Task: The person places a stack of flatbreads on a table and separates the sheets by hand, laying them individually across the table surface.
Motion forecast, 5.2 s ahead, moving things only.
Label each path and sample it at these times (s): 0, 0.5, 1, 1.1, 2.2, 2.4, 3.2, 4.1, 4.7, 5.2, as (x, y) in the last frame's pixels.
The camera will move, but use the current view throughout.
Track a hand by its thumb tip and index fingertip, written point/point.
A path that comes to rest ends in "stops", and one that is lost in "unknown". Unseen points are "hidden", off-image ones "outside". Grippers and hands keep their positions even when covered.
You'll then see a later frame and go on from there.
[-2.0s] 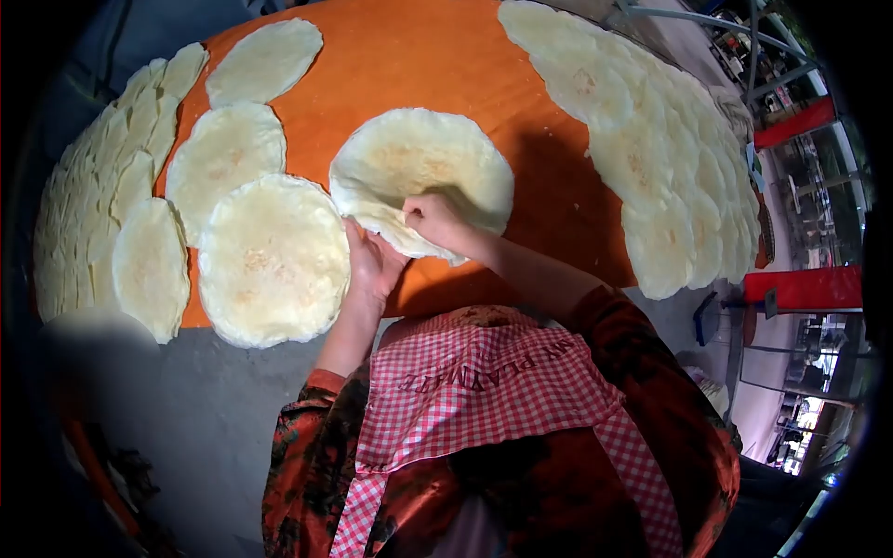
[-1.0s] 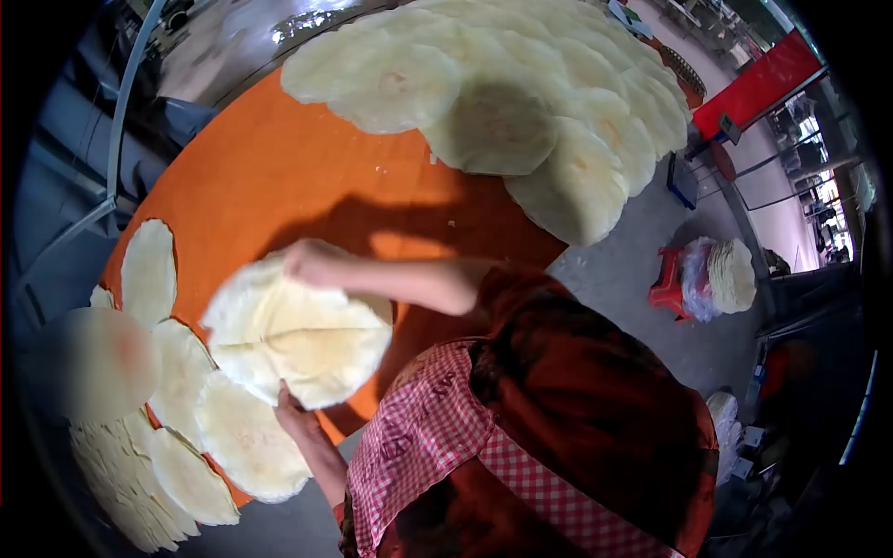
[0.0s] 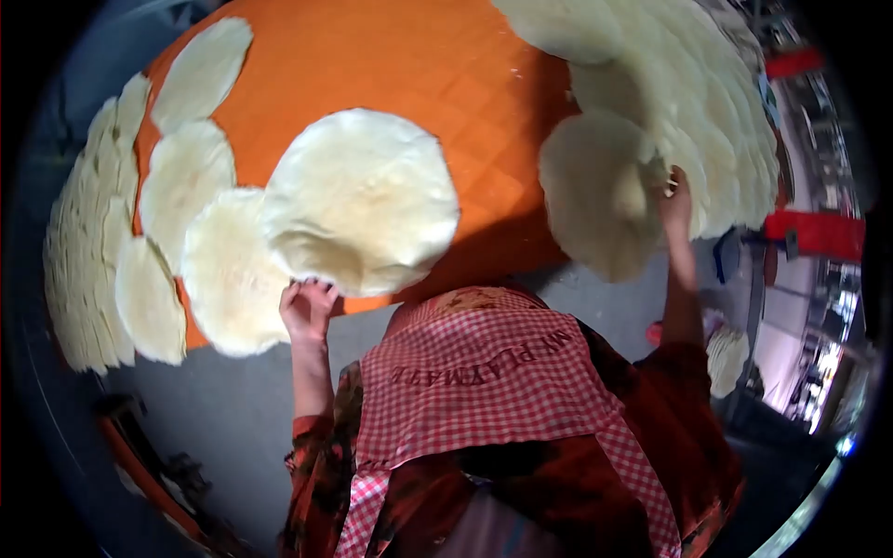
stack of flatbreads: (361, 202) (339, 204) (338, 202) (339, 200) (279, 268) (278, 266) (320, 172) hidden hidden hidden
thin round flatbread: hidden hidden hidden hidden (418, 144) (424, 106) outside stops
stack of flatbreads: (234, 273) (234, 273) (234, 273) (234, 273) (234, 273) (234, 273) (234, 273) (234, 273) (205, 271) (153, 178)
left hand: (292, 284)/(300, 271) (305, 260)/(307, 248) (338, 269)/(334, 253) (338, 266)/(334, 252) (252, 331)/(245, 311) (263, 341)/(249, 317) (227, 206)/(226, 178) (387, 231)/(372, 212) (297, 284)/(307, 268) (172, 256)/(185, 216)
right hand: (656, 185)/(667, 170) (355, 287)/(350, 261) (367, 266)/(356, 259) (369, 268)/(355, 259) (462, 105)/(461, 105) (490, 37)/(493, 40) (298, 131)/(289, 138) (258, 116)/(260, 118) (211, 208)/(216, 198) (202, 222)/(199, 221)

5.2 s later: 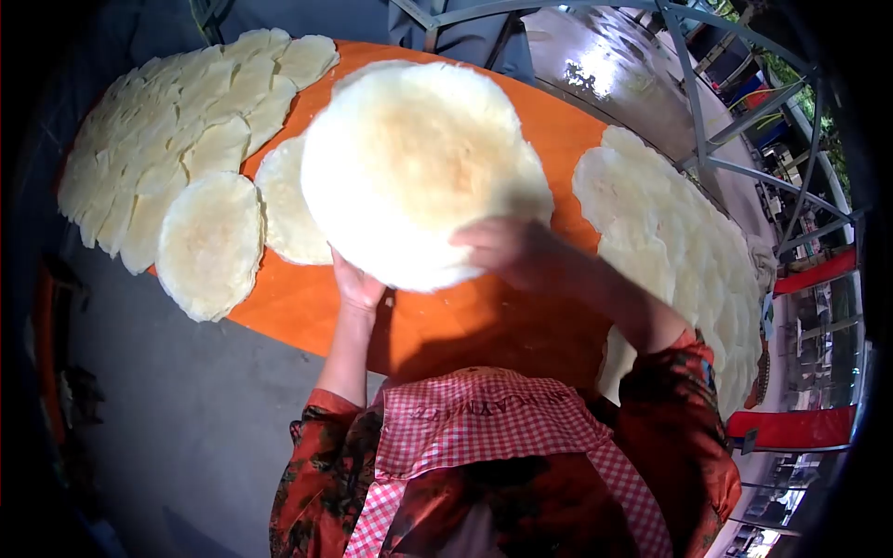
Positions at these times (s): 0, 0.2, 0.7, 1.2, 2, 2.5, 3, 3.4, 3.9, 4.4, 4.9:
stack of flatbreads: (423, 174) (450, 264) (463, 262) (464, 250) (471, 262) (466, 268) (371, 275) (360, 280) (365, 280) (395, 249) (398, 256)
thin round flatbread: hidden hidden hidden hidden hidden (441, 274) (532, 238) (580, 116) (576, 139) stops
left hand: (334, 238)/(373, 217) (367, 265)/(400, 254) (412, 275)/(435, 269) (416, 277)/(431, 274) (441, 277)/(443, 274) (415, 266)/(409, 259) (329, 291)/(338, 284) (328, 335)/(347, 317) (362, 311)/(366, 308) (335, 290)/(365, 282) (326, 285)/(341, 276)
right hand: (487, 260)/(478, 255) (505, 308)/(498, 294) (436, 300)/(439, 275) (439, 297)/(434, 288) (436, 262)/(448, 264) (480, 250)/(478, 254) (576, 203)/(573, 202) (645, 116)/(642, 112) (522, 234)/(521, 231) (377, 312)/(372, 289) (366, 300)/(369, 296)

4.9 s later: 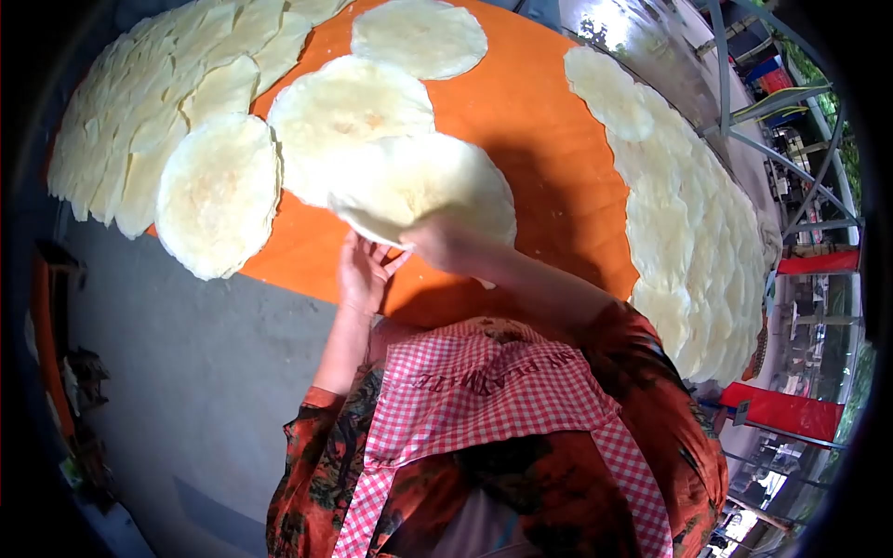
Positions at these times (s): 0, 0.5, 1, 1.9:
stack of flatbreads: (426, 198) (443, 220) (448, 225) (380, 218)
thin round flatbread: hidden hidden (442, 224) (520, 203)
left hand: (361, 231)/(376, 221) (384, 236)/(380, 223) (378, 228)/(387, 228) (310, 260)/(321, 247)
right hand: (408, 247)/(409, 242) (383, 231)/(386, 239) (394, 234)/(398, 235) (524, 170)/(519, 169)

